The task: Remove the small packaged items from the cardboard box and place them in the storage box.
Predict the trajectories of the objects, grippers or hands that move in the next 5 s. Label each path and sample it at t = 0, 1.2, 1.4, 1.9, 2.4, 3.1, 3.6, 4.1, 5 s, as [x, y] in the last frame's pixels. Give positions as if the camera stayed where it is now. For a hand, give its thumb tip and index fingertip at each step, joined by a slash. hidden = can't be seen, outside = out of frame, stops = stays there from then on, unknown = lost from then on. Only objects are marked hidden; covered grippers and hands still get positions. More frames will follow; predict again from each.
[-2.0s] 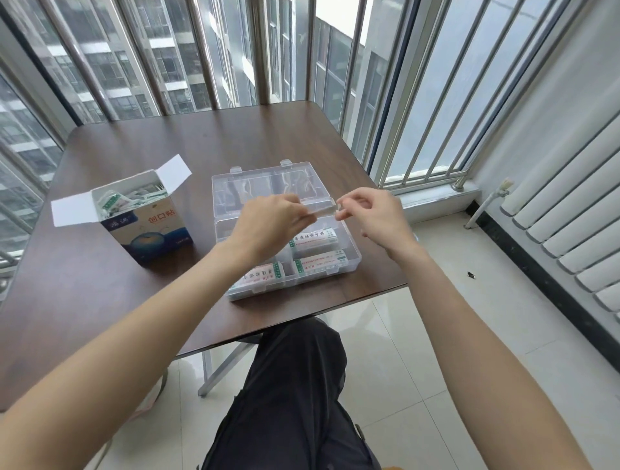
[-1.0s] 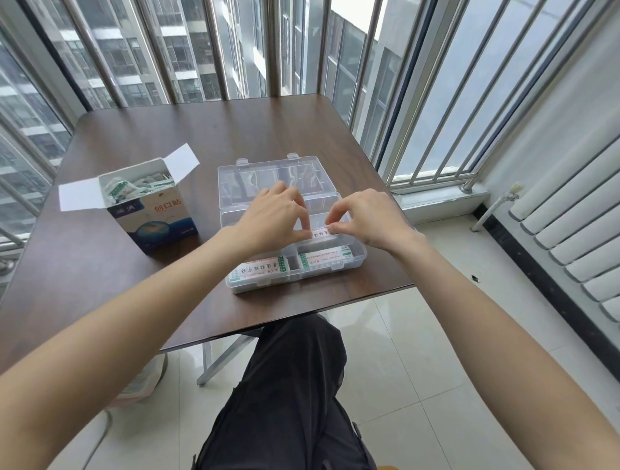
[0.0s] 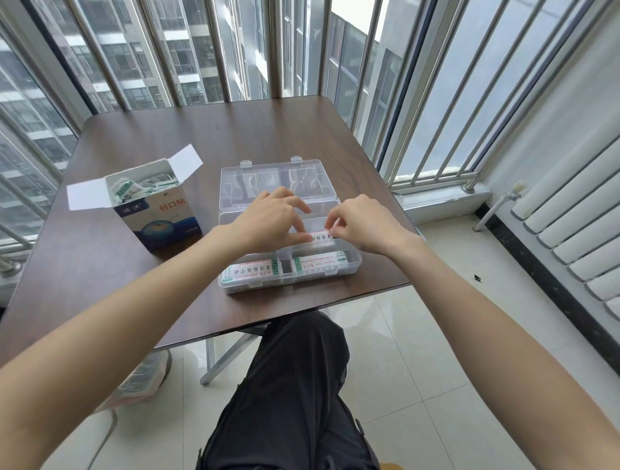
small bunch of wrapped bandages: hidden [133, 190] [131, 180] [136, 188] [150, 176] [213, 173] [319, 205] [311, 218] [312, 200]
left hand: [315, 236]/[306, 234] [143, 223]/[115, 175] [142, 230]/[117, 181] [146, 230]/[121, 183] [144, 230]/[117, 181] [207, 175]/[215, 171] [284, 193]/[280, 189] [291, 182]/[291, 181] [293, 206]/[305, 190]
right hand: [332, 226]/[326, 229] [137, 186]/[141, 186] [125, 164]/[141, 168] [130, 198]/[149, 173] [147, 163]/[147, 164] [232, 172]/[231, 146] [341, 203]/[341, 198] [330, 208]/[330, 203] [336, 189]/[335, 187]

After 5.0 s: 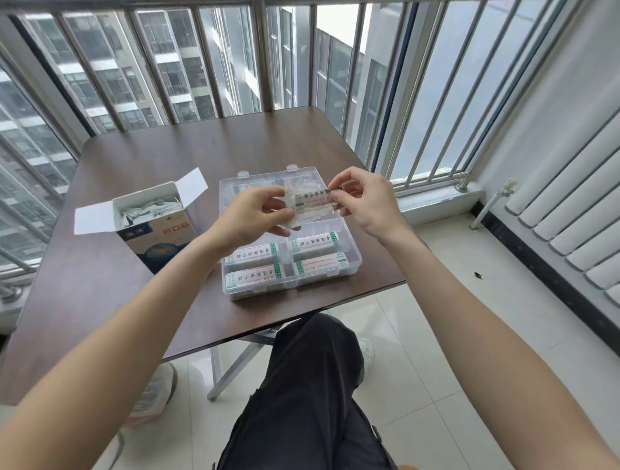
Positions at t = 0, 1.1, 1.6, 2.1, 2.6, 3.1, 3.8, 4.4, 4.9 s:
small bunch of wrapped bandages: [310, 204] [319, 206] [317, 221] [312, 221] [317, 220] [312, 222] [316, 235] [316, 238] [314, 241]
left hand: [292, 211]/[302, 195] [302, 208]/[296, 206] [304, 228]/[304, 219] [320, 218]/[315, 209] [310, 210]/[308, 202] [308, 206]/[309, 202] [310, 225]/[315, 223] [305, 225]/[313, 226] [314, 238]/[309, 232]
right hand: [332, 192]/[331, 190] [354, 190]/[342, 203] [327, 220]/[326, 210] [323, 217]/[325, 206] [322, 211]/[325, 203] [321, 209]/[326, 207] [332, 228]/[327, 228] [326, 229]/[325, 223] [316, 233]/[319, 229]

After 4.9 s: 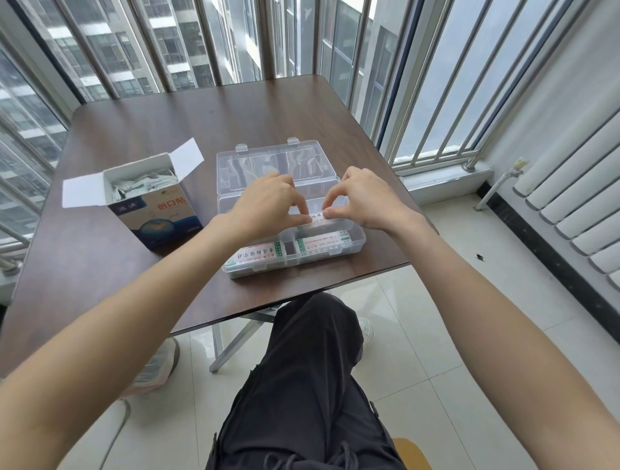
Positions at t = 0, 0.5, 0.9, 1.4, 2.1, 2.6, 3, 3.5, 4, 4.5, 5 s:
white and green wrapped bandage: hidden hidden hidden hidden hidden hidden hidden [128, 151] [162, 129] [291, 168] [317, 176]
left hand: [317, 216]/[310, 210] [320, 208]/[309, 206] [328, 224]/[311, 213] [327, 225]/[313, 211] [149, 214]/[108, 155] [146, 210]/[112, 158] [145, 211]/[113, 158] [144, 206]/[107, 155] [125, 107]/[108, 67] [283, 165]/[285, 160] [278, 163]/[280, 152]
right hand: [318, 211]/[321, 207] [316, 216]/[320, 211] [334, 201]/[343, 215] [339, 202]/[351, 213] [139, 160]/[146, 153] [151, 160]/[123, 162] [136, 183]/[140, 161] [137, 124]/[137, 125] [191, 105]/[186, 106] [305, 164]/[307, 139] [335, 174]/[329, 161]

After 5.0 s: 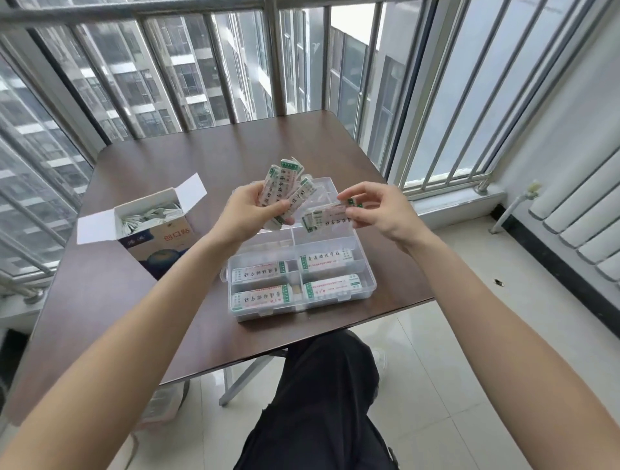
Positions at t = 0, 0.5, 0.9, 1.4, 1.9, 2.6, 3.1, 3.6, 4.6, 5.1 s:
white and green wrapped bandage: [327, 216] [315, 234] [313, 237] [313, 240] [320, 245] [320, 245] [320, 245] hidden hidden hidden
white and green wrapped bandage: [299, 194] [294, 198] [291, 201] [290, 201] [296, 201] [308, 215] [316, 232] [322, 242] hidden hidden
white and green wrapped bandage: hidden hidden hidden hidden hidden hidden [273, 217] [275, 220] [317, 239] [320, 242]
white and green wrapped bandage: hidden hidden hidden hidden hidden hidden hidden hidden [286, 204] [300, 209]
white and green wrapped bandage: [274, 186] [268, 189] [266, 190] [264, 190] [267, 189] [290, 197] [264, 192] [268, 193] [267, 193] [281, 196]
left hand: [289, 203]/[290, 192] [282, 205]/[282, 194] [281, 205]/[281, 193] [280, 205]/[276, 191] [286, 205]/[283, 190] [299, 205]/[305, 195] [276, 201]/[277, 194] [285, 205]/[282, 194] [282, 204]/[281, 194] [299, 209]/[297, 196]
right hand: [345, 212]/[339, 199] [324, 228]/[323, 226] [318, 233]/[322, 227] [330, 226]/[325, 234] [316, 201]/[314, 201] [312, 202]/[322, 194] [321, 227]/[325, 223] [310, 222]/[324, 215] [329, 231]/[332, 227] [317, 196]/[323, 201]

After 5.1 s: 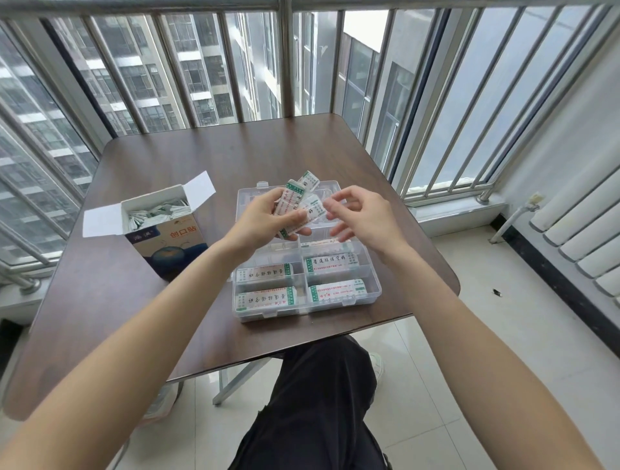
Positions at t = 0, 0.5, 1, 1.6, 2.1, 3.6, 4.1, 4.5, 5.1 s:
white and green wrapped bandage: [308, 212] [311, 224] [308, 227] [309, 226] [329, 215] [327, 244] [327, 244] hidden hidden
white and green wrapped bandage: [290, 198] [291, 195] [305, 196] [298, 194] [287, 193] [324, 204] [336, 226] [322, 237] hidden
white and green wrapped bandage: [306, 183] [308, 177] [319, 183] [315, 181] [298, 176] [322, 189] [315, 200] [308, 195] [326, 240]
left hand: [307, 212]/[305, 199] [306, 209]/[307, 196] [310, 205]/[324, 203] [311, 209]/[315, 198] [289, 200]/[298, 200] [317, 196]/[319, 200] [311, 198]/[309, 195] [297, 193]/[301, 194] [328, 228]/[320, 226]
right hand: [326, 200]/[331, 204] [321, 218]/[331, 198] [318, 210]/[328, 210] [313, 207]/[323, 205] [338, 209]/[333, 194] [340, 186]/[329, 198] [349, 213]/[347, 214] [338, 229]/[327, 227] [349, 212]/[346, 216]

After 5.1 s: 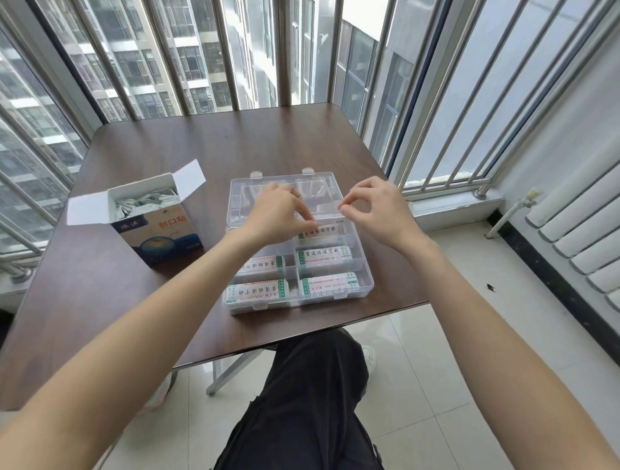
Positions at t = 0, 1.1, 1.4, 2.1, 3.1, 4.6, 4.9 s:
bunch of white wrapped bandages: hidden hidden hidden hidden [138, 205] [144, 188] [149, 183]
left hand: [321, 220]/[313, 218] [319, 229]/[311, 222] [320, 230]/[314, 222] [319, 229]/[314, 223] [149, 235]/[121, 187] [148, 234]/[119, 186] [130, 200]/[114, 173]
right hand: [343, 204]/[340, 208] [334, 208]/[345, 216] [335, 202]/[344, 209] [330, 219]/[332, 220] [154, 199]/[146, 203] [135, 168]/[144, 169] [145, 162]/[151, 164]

